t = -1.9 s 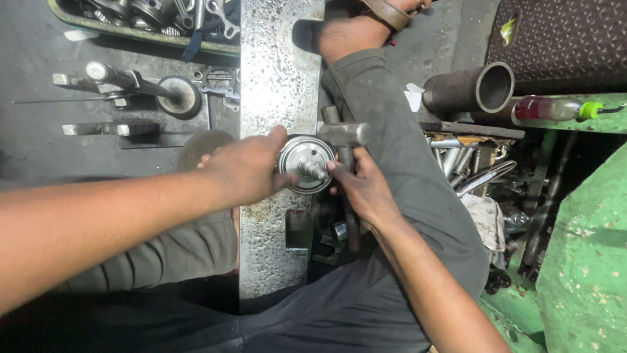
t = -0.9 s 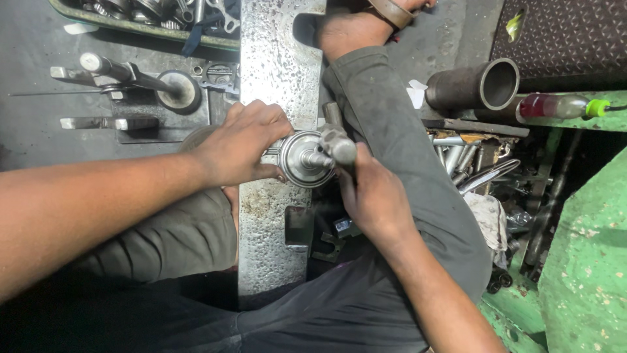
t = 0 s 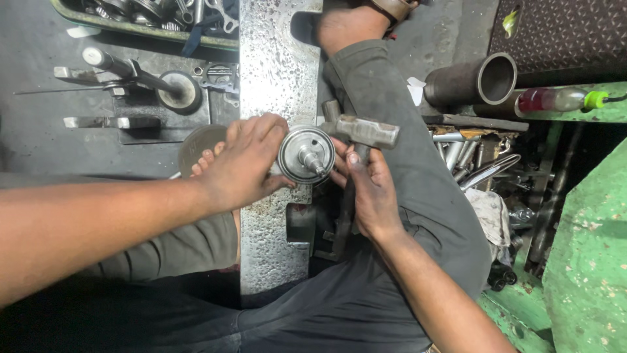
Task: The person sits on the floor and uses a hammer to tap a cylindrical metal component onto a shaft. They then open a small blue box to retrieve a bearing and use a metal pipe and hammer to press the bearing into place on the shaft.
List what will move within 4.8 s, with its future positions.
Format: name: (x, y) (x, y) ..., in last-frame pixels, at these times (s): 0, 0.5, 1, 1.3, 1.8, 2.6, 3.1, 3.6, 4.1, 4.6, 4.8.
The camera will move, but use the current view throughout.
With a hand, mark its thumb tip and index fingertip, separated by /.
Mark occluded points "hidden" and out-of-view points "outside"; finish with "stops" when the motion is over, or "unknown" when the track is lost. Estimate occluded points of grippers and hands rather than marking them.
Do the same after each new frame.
steel crankshaft with connecting rod: (306, 155) (297, 141) (310, 146) (312, 150) (305, 147) (309, 140) (309, 139) (320, 146) (366, 149) (339, 142) (336, 171)
small hammer: (364, 142) (379, 133) (363, 132) (372, 132) (345, 152) (365, 141) (369, 141) hidden hidden hidden hidden
dirty olive rag: hidden (330, 176) (330, 176) (330, 176) (330, 176) (330, 176) (330, 176) (330, 176) (330, 176) (330, 176) (327, 194)
left hand: (287, 183)/(285, 131) (293, 179)/(294, 104) (300, 179)/(316, 111) (298, 179)/(327, 112) (297, 177)/(313, 113) (291, 158)/(311, 101) (283, 142)/(315, 109) (288, 138)/(318, 74) (324, 185)/(324, 125) (314, 166)/(300, 161) (318, 163)/(312, 159)
right hand: (355, 152)/(347, 147) (360, 150)/(364, 135) (353, 151)/(361, 125) (361, 153)/(371, 128) (342, 170)/(356, 159) (355, 156)/(363, 133) (361, 160)/(372, 141) (330, 161)/(339, 109) (399, 113)/(381, 100) (361, 132)/(343, 143) (323, 172)/(325, 155)

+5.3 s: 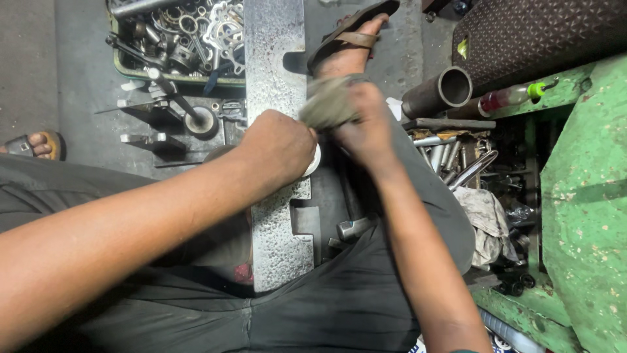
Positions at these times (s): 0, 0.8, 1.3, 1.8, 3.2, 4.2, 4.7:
steel crankshaft with connecting rod: (312, 160) (309, 161) (302, 157) (296, 152) (313, 191) stops
dirty olive rag: (330, 103) (284, 210) (310, 114) (235, 191) (469, 221) stops
small blue Mahle box: hidden hidden hidden hidden hidden (413, 321) (419, 333)
left hand: (297, 150)/(291, 153) (285, 197)/(320, 150) (311, 134)/(323, 112) (256, 205)/(272, 171) (302, 258)/(316, 217) (301, 278)/(335, 261) (405, 303)/(436, 258)
right hand: (331, 126)/(329, 110) (322, 189)/(306, 174) (314, 158)/(314, 143) (318, 153)/(320, 134) (409, 258)/(413, 250) (392, 315)/(421, 312) (425, 323)/(430, 326)

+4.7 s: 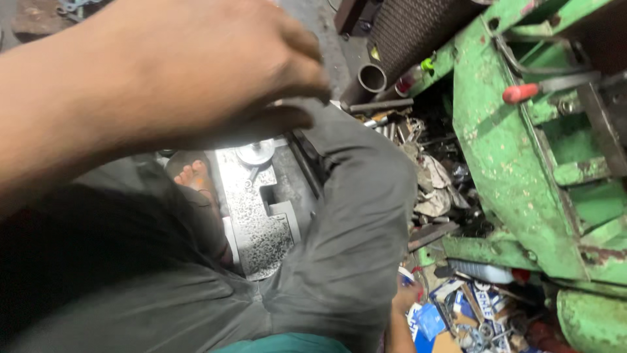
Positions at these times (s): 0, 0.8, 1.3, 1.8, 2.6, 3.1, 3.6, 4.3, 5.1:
small blue Mahle box: (405, 279) (377, 166) (415, 120) (394, 119) (337, 99) (312, 88) (316, 89) (375, 7) (312, 57)
blue and clear plastic wrapper: hidden hidden hidden hidden hidden hidden (287, 93) (251, 40) (284, 115)
steel ball bearing: hidden hidden hidden hidden hidden hidden hidden outside (129, 8)
left hand: (292, 128)/(308, 99) (194, 10)/(270, 91) (187, 0)/(264, 82) outside/(264, 77) (190, 34)/(239, 59) (196, 62)/(196, 24) (186, 35)/outside (166, 15)/outside (184, 14)/(194, 41)
right hand: (407, 268)/(413, 271) (289, 121)/(298, 34) (233, 84)/(250, 30) (203, 79)/(229, 27) (256, 68)/(279, 29) (283, 53)/(265, 41) (294, 53)/(276, 40) outside (240, 33)/(224, 35)

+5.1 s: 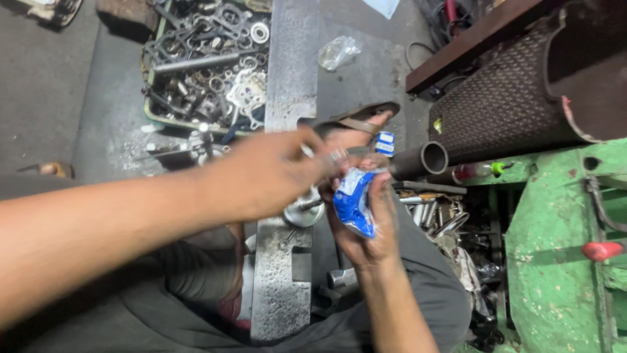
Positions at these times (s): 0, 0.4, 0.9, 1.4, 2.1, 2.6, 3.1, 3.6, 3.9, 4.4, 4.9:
blue and clear plastic wrapper: (356, 201) (383, 189) (381, 188) (327, 208) (327, 208) (347, 94) (365, 105) stops
steel ball bearing: (356, 204) (375, 190) (373, 188) (325, 213) (339, 226) (315, 219) (319, 203) (314, 208) stops
thick hollow steel pipe: hidden hidden hidden (426, 200) (426, 200) (426, 200) (426, 200) (426, 200) (426, 200) (420, 205) (427, 178)
left hand: (349, 152)/(336, 161) (346, 132)/(352, 168) (342, 180)/(354, 152) (316, 212)/(322, 182) (344, 216)/(344, 204) (353, 103)/(353, 104) (247, 67)/(262, 71) (313, 129)/(323, 129) (312, 141)/(323, 136) (341, 160)/(343, 142) (361, 183)/(364, 156)
right hand: (383, 168)/(360, 157) (367, 178)/(365, 163) (419, 183)/(368, 165) (346, 216)/(307, 225) (331, 206)/(323, 194) (335, 191)/(290, 190) (301, 207)/(317, 188) (314, 228)/(325, 187) (443, 178)/(445, 181) (432, 191)/(431, 196) (415, 164)/(416, 145)

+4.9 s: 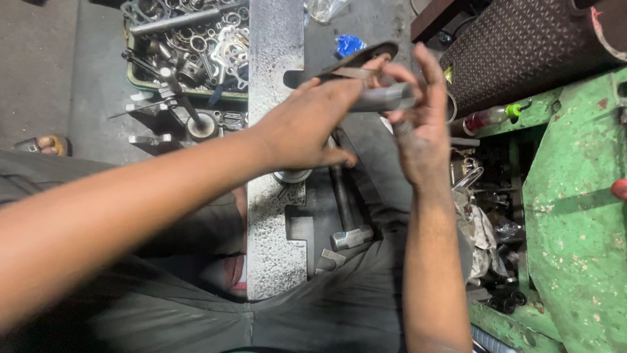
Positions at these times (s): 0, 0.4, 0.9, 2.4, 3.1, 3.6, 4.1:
large long-handled hammer: (344, 208) (338, 203) (343, 205) (374, 240) (325, 218) (355, 232) (394, 259)
dirty olive rag: (458, 210) (458, 210) (458, 210) (458, 210) (458, 210) (458, 210) (473, 215)
off-white rag: (482, 235) (482, 235) (482, 235) (482, 235) (482, 235) (482, 235) (522, 267)
thick hollow steel pipe: (377, 99) (281, 125) (285, 138) (254, 154) (238, 159) (280, 173) (518, 161)
left hand: (337, 132)/(339, 102) (323, 131)/(306, 135) (322, 151)/(301, 155) (318, 158)/(307, 152) (309, 157)/(300, 160) (350, 142)/(323, 139) (470, 181)/(441, 168)
right hand: (404, 110)/(407, 90) (323, 188)/(343, 174) (359, 204)/(348, 195) (345, 249)/(346, 241) (344, 216)/(358, 217) (340, 210)/(351, 210) (476, 216)/(496, 204)

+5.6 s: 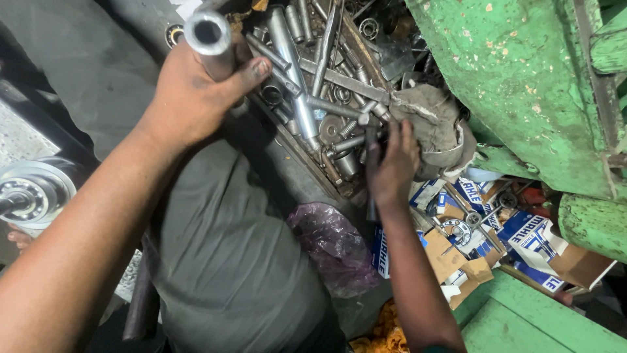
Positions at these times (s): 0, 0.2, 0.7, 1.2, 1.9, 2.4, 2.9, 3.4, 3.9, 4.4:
dirty olive rag: (431, 123) (450, 103) (430, 96) stops
off-white rag: (458, 147) (471, 141) (436, 129) stops
thick hollow steel pipe: (216, 51) (214, 48) (208, 35) (182, 27) (166, 29) (173, 33) (188, 40) (185, 40) (180, 34) (197, 39)
long shiny steel tube: (293, 78) (293, 78) (293, 78) (275, 21) (292, 82) (302, 78) (302, 66) (310, 55) (300, 76) (300, 76)
left hand: (265, 72)/(247, 77) (264, 65)/(245, 73) (255, 44)/(241, 64) (222, 11)/(218, 35) outside/(198, 25) outside/(196, 26) (205, 5)/(201, 26) (202, 10)/(199, 29) (214, 12)/(210, 27) (216, 7)/(216, 21)
right hand: (376, 144)/(394, 118) (418, 117)/(435, 98) (357, 75)/(359, 68) (247, 76)/(270, 40) (312, 45)/(322, 4) (287, 90)/(303, 48) (308, 123)/(322, 65) (335, 89)/(348, 60) (333, 121)/(352, 96) (336, 137)/(365, 107)

